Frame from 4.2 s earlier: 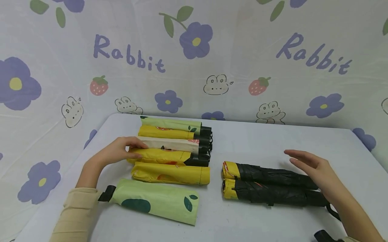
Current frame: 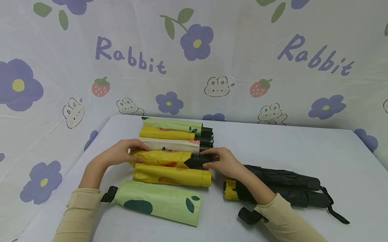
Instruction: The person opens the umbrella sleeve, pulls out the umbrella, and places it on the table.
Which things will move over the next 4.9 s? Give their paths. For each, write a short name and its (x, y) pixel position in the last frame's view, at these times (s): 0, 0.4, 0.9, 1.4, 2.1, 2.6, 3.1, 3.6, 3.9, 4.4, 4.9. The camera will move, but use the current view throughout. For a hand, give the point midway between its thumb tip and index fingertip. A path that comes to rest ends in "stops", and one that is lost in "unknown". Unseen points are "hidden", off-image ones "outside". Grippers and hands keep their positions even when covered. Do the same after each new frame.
black and light green folded umbrella: (196, 161) (196, 160) (197, 160) (197, 158) (200, 158) (203, 158) (207, 158) (211, 157) (212, 157) (220, 155) (226, 154)
right hand: (204, 156) (205, 155) (208, 153) (210, 150) (219, 150) (225, 149) (230, 148) (234, 147) (236, 146) (248, 142) (258, 141)

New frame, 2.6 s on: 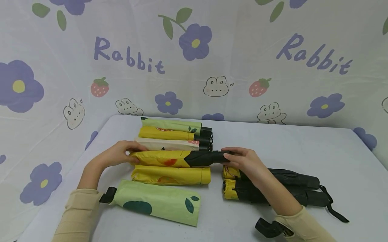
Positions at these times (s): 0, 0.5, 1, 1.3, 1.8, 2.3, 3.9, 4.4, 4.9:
black and light green folded umbrella: (202, 158) (206, 157) (210, 157) (212, 156) (219, 154) (225, 154) hidden hidden (269, 159)
right hand: (224, 149) (230, 147) (234, 146) (235, 146) (247, 142) (257, 140) unknown

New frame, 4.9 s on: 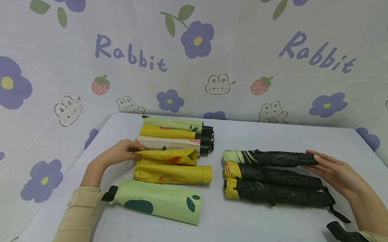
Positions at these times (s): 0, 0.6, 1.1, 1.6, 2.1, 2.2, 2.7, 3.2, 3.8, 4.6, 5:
left hand: (152, 153) (151, 153) (151, 153) (153, 151) (151, 144) (150, 142) (152, 135) (153, 138) (154, 140) stops
right hand: (303, 152) (301, 156) (301, 157) (299, 151) (299, 147) (299, 146) (297, 144) (277, 137) (247, 135) (225, 134) (213, 138)

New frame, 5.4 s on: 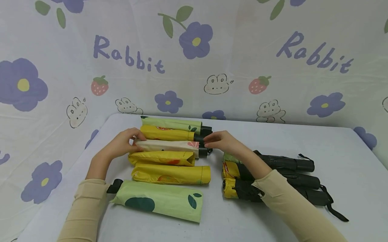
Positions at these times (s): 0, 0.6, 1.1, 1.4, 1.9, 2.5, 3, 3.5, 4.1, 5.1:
black and light green folded umbrella: (203, 152) (204, 152) (203, 155) (203, 156) (203, 159) (204, 155) (205, 149) (208, 147) (210, 147) (215, 146)
right hand: (207, 140) (205, 144) (204, 150) (204, 151) (204, 153) (204, 150) (209, 144) (216, 141) (219, 140) (232, 138)

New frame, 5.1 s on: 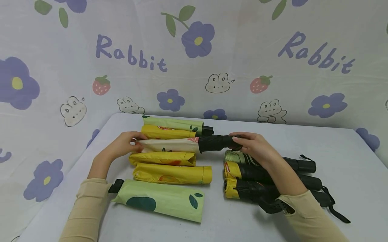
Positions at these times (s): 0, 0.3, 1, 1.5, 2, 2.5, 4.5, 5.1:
black and light green folded umbrella: (215, 143) (217, 142) (224, 142) (231, 140) (241, 139) (253, 139) hidden hidden
right hand: (231, 136) (236, 133) (249, 131) (258, 129) (271, 128) (284, 129) unknown

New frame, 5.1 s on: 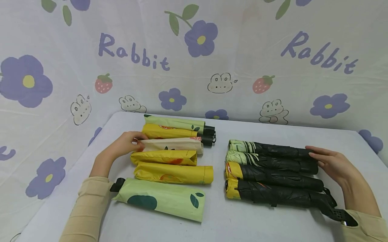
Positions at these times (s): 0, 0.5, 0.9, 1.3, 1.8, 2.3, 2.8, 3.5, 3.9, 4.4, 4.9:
left hand: (153, 141) (153, 141) (153, 141) (154, 140) (154, 138) (155, 127) (156, 128) stops

